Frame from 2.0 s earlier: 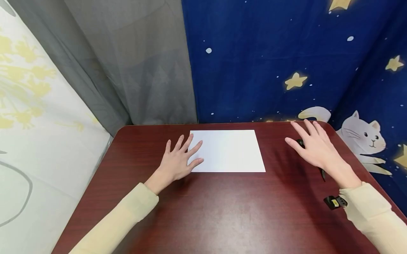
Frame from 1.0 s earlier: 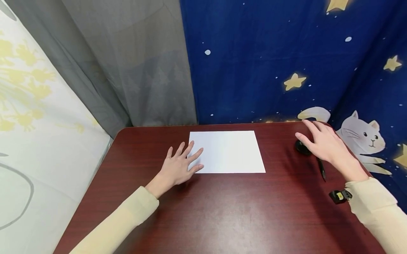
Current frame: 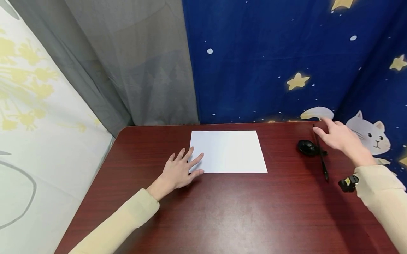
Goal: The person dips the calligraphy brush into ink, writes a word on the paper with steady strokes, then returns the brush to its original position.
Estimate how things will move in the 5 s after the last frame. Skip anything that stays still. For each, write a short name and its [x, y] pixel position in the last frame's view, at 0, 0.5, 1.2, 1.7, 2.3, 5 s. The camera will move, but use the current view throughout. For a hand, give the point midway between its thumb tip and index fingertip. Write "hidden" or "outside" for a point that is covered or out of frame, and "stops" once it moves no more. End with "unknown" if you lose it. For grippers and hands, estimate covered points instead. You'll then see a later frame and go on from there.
right hand: [316, 121] [319, 123] [318, 125] [318, 129] [317, 134] unknown

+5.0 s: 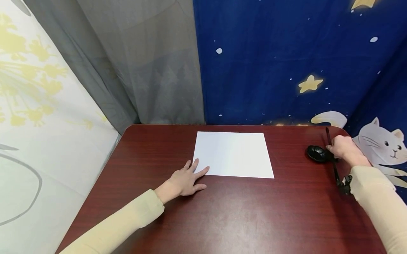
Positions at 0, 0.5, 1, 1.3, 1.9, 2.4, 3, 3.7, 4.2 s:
dark calligraphy brush: hidden hidden [338, 148] [339, 146] [341, 139] [348, 127] [353, 121] stops

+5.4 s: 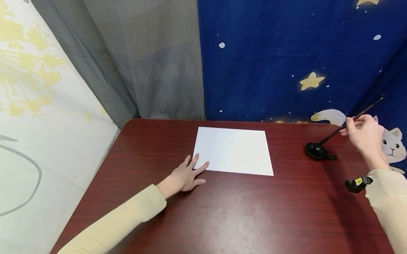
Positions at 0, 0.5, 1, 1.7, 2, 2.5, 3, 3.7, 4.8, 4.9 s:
dark calligraphy brush: [350, 122] [349, 123] [349, 123] [349, 123] [348, 124] [349, 123] [348, 123] [350, 122] [354, 115] [355, 114]
right hand: [351, 118] [349, 119] [349, 120] [350, 120] [349, 119] [349, 120] [348, 119] [349, 117] [355, 109] [355, 109]

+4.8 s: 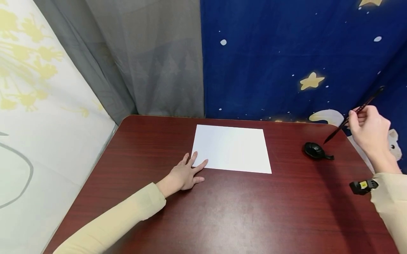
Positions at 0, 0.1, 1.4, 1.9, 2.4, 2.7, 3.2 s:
dark calligraphy brush: [354, 116] [354, 115] [356, 106] [351, 100] [347, 96] [341, 94] hidden
right hand: [354, 110] [355, 110] [355, 100] [349, 95] [341, 92] [336, 90] unknown

